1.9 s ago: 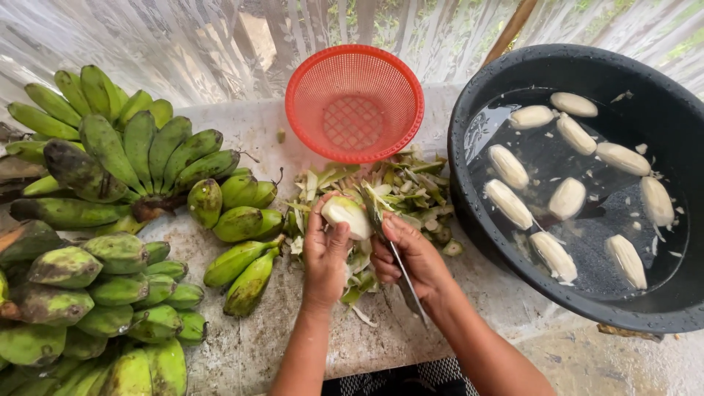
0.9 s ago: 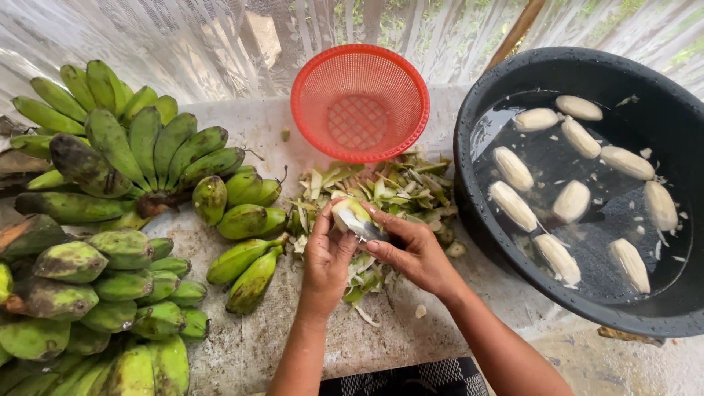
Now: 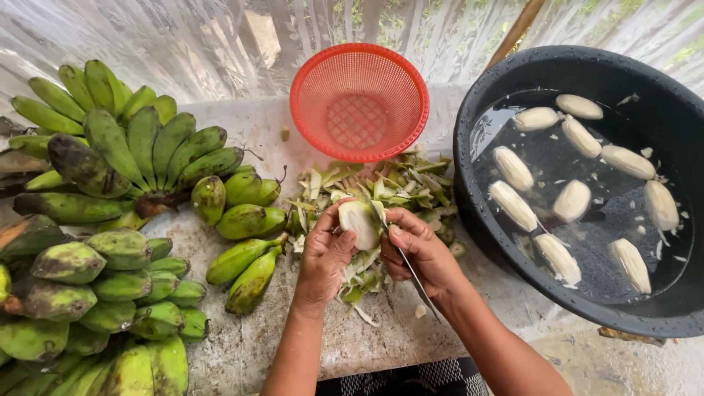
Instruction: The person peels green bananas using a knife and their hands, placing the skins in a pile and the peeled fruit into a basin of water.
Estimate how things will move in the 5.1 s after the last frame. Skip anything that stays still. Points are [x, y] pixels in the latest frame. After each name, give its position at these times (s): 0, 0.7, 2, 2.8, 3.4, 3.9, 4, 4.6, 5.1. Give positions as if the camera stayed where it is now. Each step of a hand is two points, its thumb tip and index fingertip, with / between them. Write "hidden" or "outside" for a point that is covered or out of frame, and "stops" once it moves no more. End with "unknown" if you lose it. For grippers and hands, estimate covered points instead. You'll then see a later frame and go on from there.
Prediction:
partly peeled green banana: [359, 222] [341, 215] [349, 222] [349, 226] [352, 225] [352, 228] [352, 230] [352, 226] [306, 209]
kitchen knife with dark handle: [400, 254] [386, 257] [397, 266] [393, 263] [389, 263] [401, 267] [403, 267] [402, 251] [417, 232]
left hand: [353, 231]/[354, 200] [326, 215]/[334, 197] [344, 232]/[337, 199] [349, 238]/[348, 202] [358, 239]/[352, 208] [365, 243]/[352, 208] [365, 245]/[355, 210] [356, 239]/[345, 204] [288, 216]/[292, 189]
right hand: [394, 232]/[383, 219] [368, 272]/[371, 213] [397, 239]/[386, 236] [378, 256]/[376, 208] [373, 258]/[364, 221] [387, 240]/[372, 223] [390, 239]/[372, 225] [391, 227]/[377, 213] [405, 207]/[398, 187]

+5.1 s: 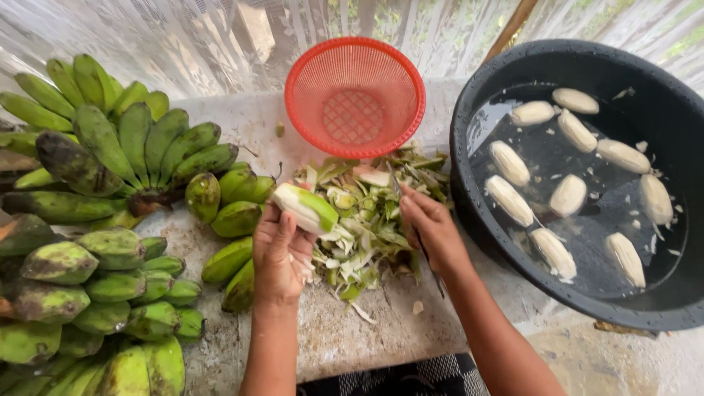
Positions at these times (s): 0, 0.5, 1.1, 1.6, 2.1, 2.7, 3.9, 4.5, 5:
partly peeled green banana: [305, 208] [337, 213] [346, 217] [348, 210] [351, 215] [350, 223] [354, 243] [354, 236] [345, 230]
kitchen knife with dark handle: [416, 231] [387, 247] [406, 266] [394, 249] [391, 248] [397, 264] [402, 246] [418, 242] [408, 224]
left hand: [287, 215]/[290, 188] [326, 209]/[325, 197] [335, 219]/[331, 193] [339, 220]/[330, 185] [343, 222]/[338, 190] [346, 232]/[340, 197] [341, 234]/[358, 213] [336, 225]/[359, 205] [334, 214]/[351, 203]
right hand: [404, 206]/[397, 186] [366, 263]/[370, 204] [390, 250]/[375, 216] [380, 258]/[378, 204] [379, 254]/[379, 216] [393, 235]/[372, 228] [381, 260]/[368, 215] [417, 210]/[383, 204] [395, 225]/[395, 231]

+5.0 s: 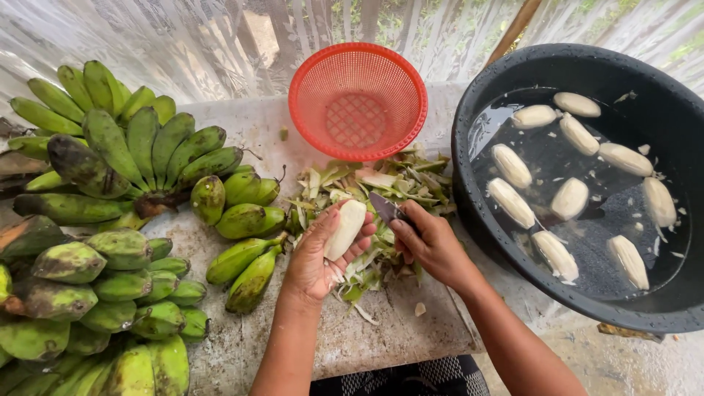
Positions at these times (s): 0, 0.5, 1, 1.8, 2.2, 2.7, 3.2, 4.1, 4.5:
partly peeled green banana: [344, 230] [348, 236] [350, 224] [355, 217] [356, 214] [358, 222] [356, 217] [362, 218] [364, 223]
kitchen knife with dark handle: [407, 223] [404, 229] [407, 224] [383, 263] [386, 260] [412, 218] [403, 239] [402, 252] [420, 216]
left hand: [333, 214]/[350, 203] [339, 216]/[358, 213] [339, 208]/[354, 199] [338, 198]/[356, 187] [344, 196]/[356, 179] [347, 204]/[363, 189] [339, 204]/[361, 187] [345, 199]/[366, 185] [350, 206]/[369, 193]
right hand: [393, 225]/[394, 230] [385, 227]/[397, 238] [390, 224]/[404, 232] [366, 262]/[374, 254] [371, 262]/[383, 256] [393, 213]/[402, 220] [382, 241]/[391, 242] [383, 249]/[389, 249] [400, 213]/[400, 224]

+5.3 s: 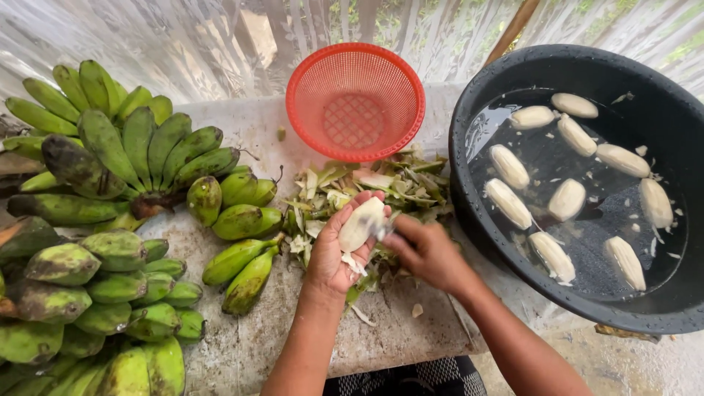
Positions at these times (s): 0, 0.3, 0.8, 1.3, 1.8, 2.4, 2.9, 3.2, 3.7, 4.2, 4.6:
kitchen knife with dark handle: [407, 240] [416, 223] [418, 222] [399, 258] [411, 227] [404, 232] [406, 228] [385, 260] [403, 238] [404, 226] [399, 243]
left hand: [347, 206]/[367, 195] [347, 205]/[366, 193] [352, 210]/[359, 180] [343, 209]/[356, 181] [349, 206]/[355, 180] [348, 205]/[354, 180] [351, 206]/[360, 186] [349, 201]/[360, 183] [357, 207]/[366, 186] [345, 197]/[361, 187] [341, 200]/[359, 188]
right hand: [379, 241]/[384, 238] [391, 230]/[394, 228] [396, 218]/[403, 231] [380, 255]/[383, 252] [389, 223]/[398, 237] [384, 231]/[393, 235] [386, 224]/[394, 235] [367, 265]/[384, 261] [380, 239]/[389, 245] [383, 227]/[399, 232] [375, 243]/[395, 246]

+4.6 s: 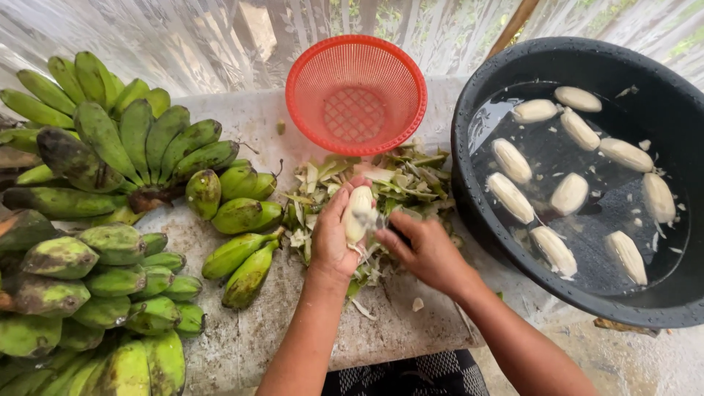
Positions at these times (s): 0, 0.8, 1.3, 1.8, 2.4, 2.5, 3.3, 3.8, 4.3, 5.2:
partly peeled green banana: [356, 215] [359, 213] [362, 201] [356, 209] [356, 207] [358, 209] [363, 222] [366, 220] [365, 221] [359, 210]
kitchen knife with dark handle: [400, 234] [391, 250] [408, 234] [403, 222] [398, 233] [387, 251] [420, 213] [402, 235] [421, 216] [396, 236]
left hand: [341, 191]/[360, 179] [350, 190]/[357, 179] [343, 187]/[361, 177] [346, 192]/[361, 178] [343, 195]/[364, 179] [344, 198]/[363, 181] [353, 197]/[374, 188] [356, 197]/[374, 186] [358, 199]/[375, 189] [351, 198]/[360, 180]
right hand: [376, 234]/[396, 238] [375, 254]/[395, 251] [391, 229]/[392, 234] [382, 221]/[390, 226] [376, 237]/[381, 228] [368, 251]/[378, 239] [398, 207]/[404, 223] [381, 235]/[379, 222] [397, 210]/[403, 222] [372, 241]/[389, 242]

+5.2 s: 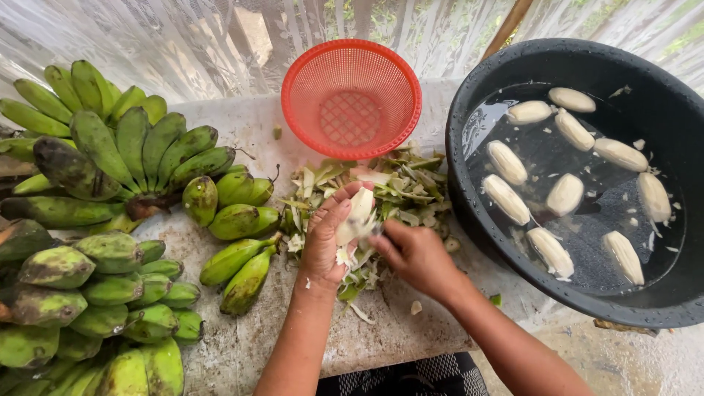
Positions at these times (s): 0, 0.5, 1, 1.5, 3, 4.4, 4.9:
kitchen knife with dark handle: [393, 241] [402, 229] [414, 209] [413, 215] [396, 230] [417, 219] [407, 234]
left hand: [347, 204]/[356, 186] [352, 206]/[357, 178] [342, 197]/[365, 184] [337, 192]/[352, 175] [345, 199]/[358, 180] [362, 220]/[344, 176] [368, 213]/[354, 175]
right hand: [369, 246]/[386, 247] [376, 228]/[383, 230] [389, 204]/[396, 215] [389, 208]/[391, 220] [375, 233]/[388, 236] [403, 227]/[402, 217] [403, 242]/[391, 208]

